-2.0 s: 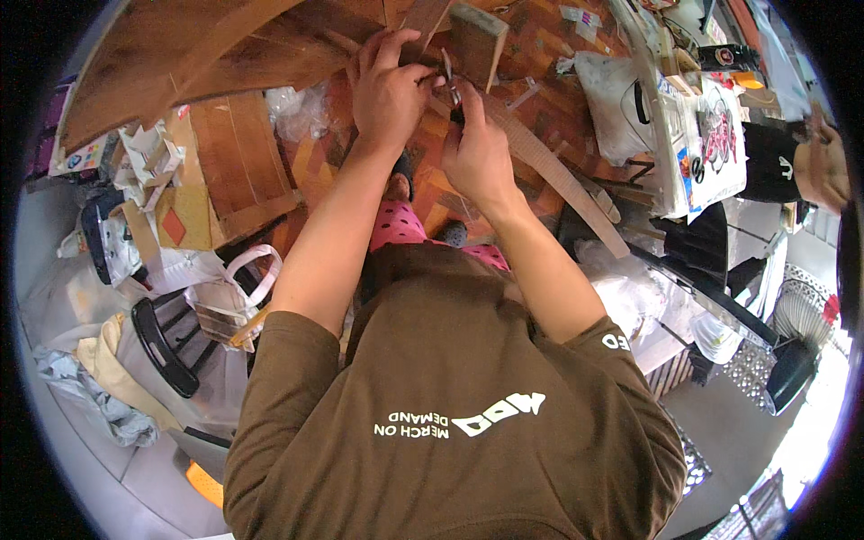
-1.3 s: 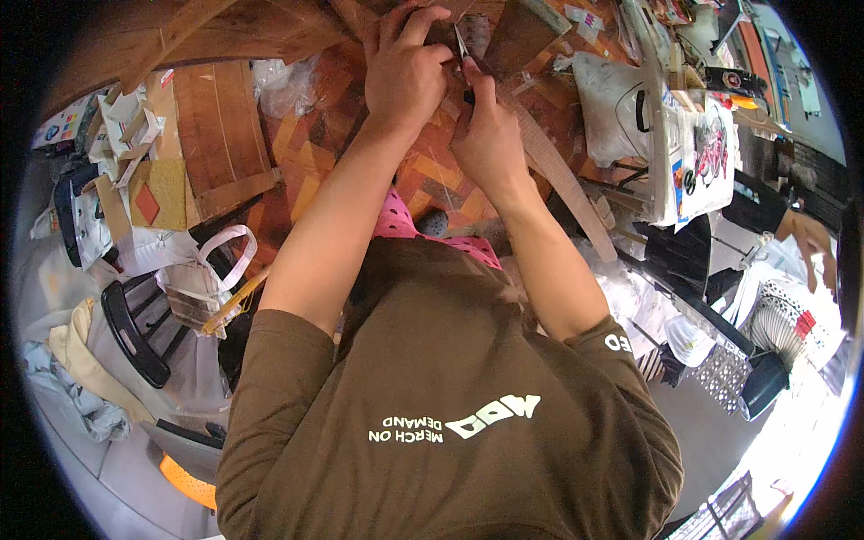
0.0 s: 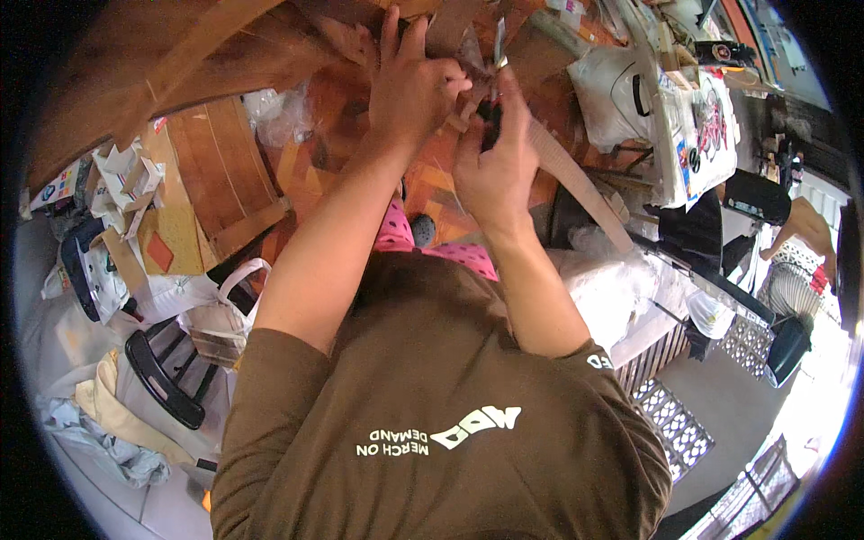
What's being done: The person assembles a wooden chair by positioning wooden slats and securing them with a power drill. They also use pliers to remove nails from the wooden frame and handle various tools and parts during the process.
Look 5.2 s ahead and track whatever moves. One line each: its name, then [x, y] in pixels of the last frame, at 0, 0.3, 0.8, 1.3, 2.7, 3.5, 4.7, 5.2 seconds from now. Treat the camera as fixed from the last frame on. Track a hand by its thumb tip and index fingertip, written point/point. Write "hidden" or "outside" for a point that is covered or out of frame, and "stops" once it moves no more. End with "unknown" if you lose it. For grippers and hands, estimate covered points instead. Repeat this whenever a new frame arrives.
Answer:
needle-nose pliers with black and red handles: [495, 81] [508, 87] [481, 80] [492, 87] [497, 90] [538, 107] [527, 106] [497, 130]
left hand: [467, 82]/[456, 69] [462, 84]/[456, 72] [457, 78]/[456, 70] [454, 81]/[454, 72] [446, 79]/[408, 25] [457, 80]/[412, 27] [456, 85]/[412, 26] [423, 82]/[445, 83]
right hand: [472, 127]/[504, 75] [471, 134]/[497, 85] [476, 135]/[500, 84] [474, 130]/[500, 80] [480, 130]/[504, 86] [483, 122]/[508, 79] [477, 125]/[503, 88] [476, 174]/[506, 134]

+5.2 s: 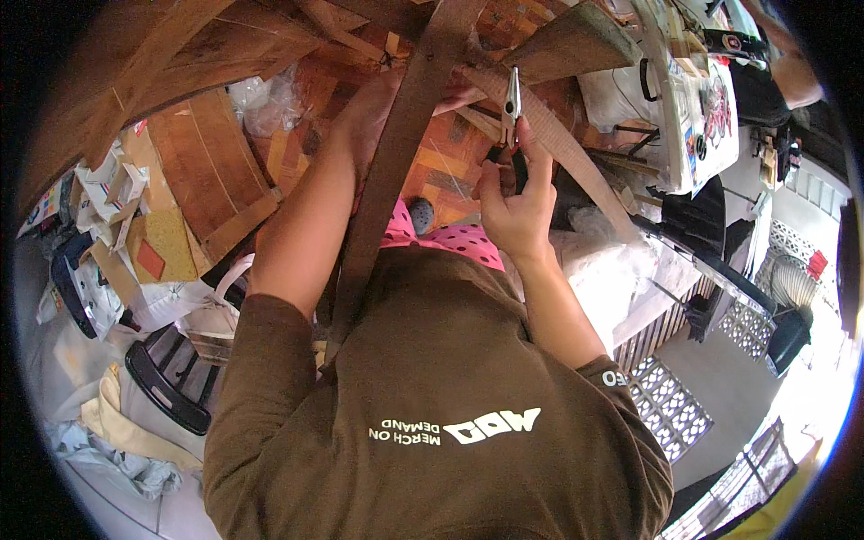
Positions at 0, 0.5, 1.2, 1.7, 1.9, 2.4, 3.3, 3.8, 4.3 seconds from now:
needle-nose pliers with black and red handles: [512, 119] [482, 96] [534, 87] [537, 89] [521, 89] [514, 98] [478, 96] [461, 116] [472, 100]
left hand: [426, 65]/[450, 66] [434, 58]/[462, 60] [445, 52]/[472, 53] [436, 64]/[464, 65] [437, 65]/[464, 66] [436, 65]/[462, 64] [432, 71]/[456, 70] [436, 75]/[459, 74] [438, 84]/[461, 82]
right hand: [488, 166]/[522, 123] [469, 143]/[497, 95] [490, 123]/[547, 85] [482, 126]/[519, 87] [474, 126]/[507, 88] [479, 136]/[521, 101] [475, 125]/[465, 122] [461, 143]/[456, 141] [495, 104]/[440, 108]

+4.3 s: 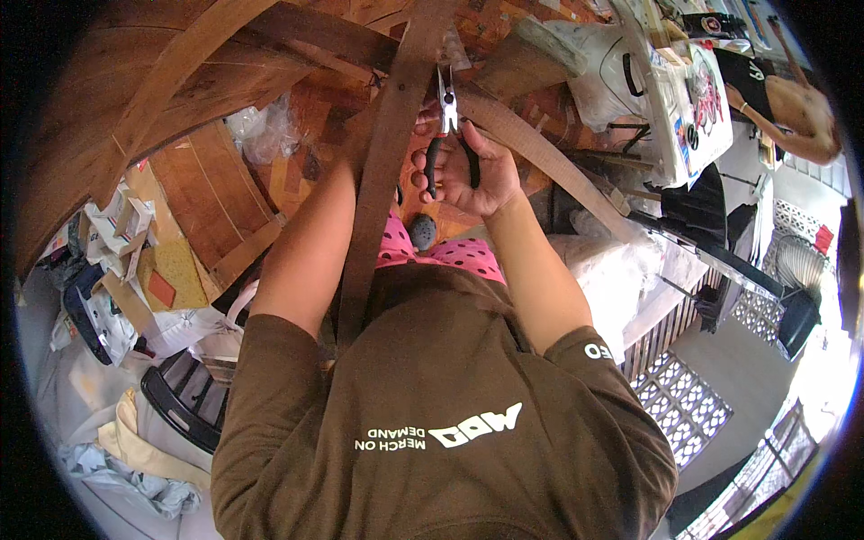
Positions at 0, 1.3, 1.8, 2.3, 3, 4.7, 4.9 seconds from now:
needle-nose pliers with black and red handles: [450, 119] [449, 190] [321, 267] [312, 335] [527, 217] [466, 298] [437, 361]
long metal bolt: hidden hidden [290, 262] [294, 320] hidden hidden hidden
left hand: [419, 105]/[441, 101] [263, 174]/[272, 172] [270, 248]/[296, 238] [261, 286]/[282, 295] [182, 291]/[190, 292] [430, 441]/[429, 442] [456, 410]/[445, 411]
right hand: [472, 120]/[420, 131] [473, 192]/[439, 210] [338, 257]/[327, 295] [335, 319]/[326, 347] [514, 218]/[496, 210] [489, 304]/[482, 292] [457, 369]/[462, 355]

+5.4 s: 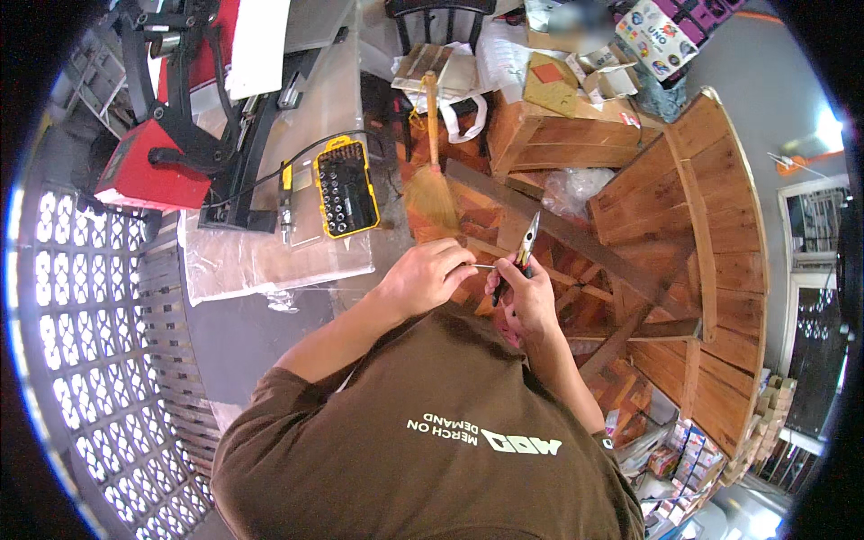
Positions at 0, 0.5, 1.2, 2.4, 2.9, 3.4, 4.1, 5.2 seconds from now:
needle-nose pliers with black and red handles: [524, 251] [553, 267] [567, 285] [564, 278] [579, 284] [579, 280] [529, 271] [463, 219]
long metal bolt: [482, 266] [502, 280] [522, 287] [523, 278] [537, 279] [539, 278] [487, 275] [413, 237]
left hand: [475, 271]/[470, 261] [491, 275]/[487, 272] [520, 282]/[516, 279] [515, 262]/[510, 264] [529, 260]/[513, 273] [532, 253]/[518, 268] [471, 250]/[459, 271] [393, 231]/[398, 232]
right hand: [500, 261]/[503, 264] [515, 280]/[524, 280] [539, 289]/[541, 292] [538, 289]/[549, 287] [553, 293]/[565, 291] [555, 292]/[567, 289] [510, 288]/[521, 284] [429, 243]/[441, 235]

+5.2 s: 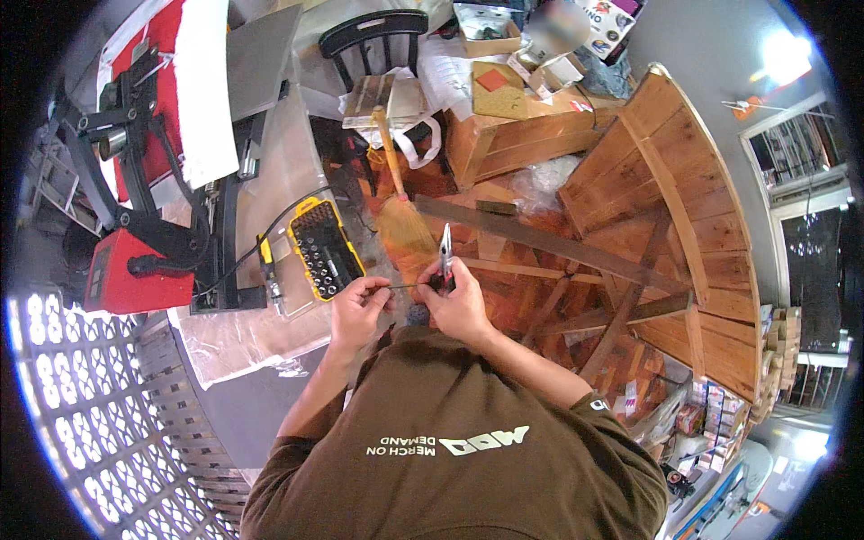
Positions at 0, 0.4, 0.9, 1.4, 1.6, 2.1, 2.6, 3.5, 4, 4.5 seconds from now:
needle-nose pliers with black and red handles: [445, 259] [395, 260] [295, 265] [530, 307] [600, 371] [594, 446] [586, 500] [583, 490] stops
large black-handled scissors: [589, 498] [589, 498] [589, 498] [589, 498] [589, 498] [589, 498] [589, 498] [624, 418] [634, 305] [654, 320]
long metal bolt: [402, 286] [314, 283] hidden hidden hidden hidden hidden hidden hidden hidden
left hand: [381, 285]/[386, 284] [313, 284]/[314, 287] [303, 302]/[299, 296] [394, 262]/[390, 255] [545, 273]/[553, 254] [590, 238]/[579, 221] [571, 214]/[555, 200] [604, 341]/[603, 336] [606, 307]/[591, 309] [601, 278]/[603, 274]
right hand: [419, 290]/[428, 279] [376, 283]/[381, 278] [303, 272]/[305, 264] [521, 322]/[533, 319] [580, 371]/[591, 372] [589, 447]/[586, 453] [584, 486]/[585, 494] [608, 428]/[604, 425] [632, 337]/[631, 332] [637, 314]/[627, 322]

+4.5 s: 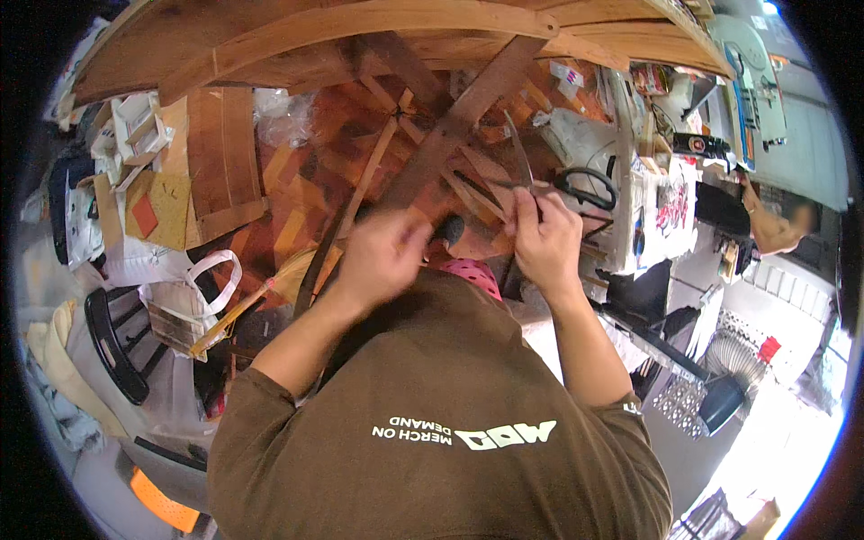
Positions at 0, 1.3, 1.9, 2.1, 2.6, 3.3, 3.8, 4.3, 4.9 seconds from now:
large black-handled scissors: [536, 189] [488, 142] [492, 144] [492, 144] [492, 144] [485, 154] [478, 162] [479, 157] [455, 157]
left hand: [430, 236]/[424, 218] [410, 181]/[400, 139] [419, 174]/[400, 144] [414, 169]/[392, 132] [427, 154]/[425, 111] [475, 162]/[474, 143] [475, 158]/[473, 150] [477, 172]/[457, 165] [476, 148]/[459, 145]
right hand: [509, 199]/[508, 210] [487, 166]/[480, 162] [700, 404]/[676, 390] [728, 474]/[709, 460] [716, 431]/[689, 421] [506, 189]/[511, 175] [486, 200]/[494, 195] [510, 189]/[514, 181] [454, 209]/[462, 208]

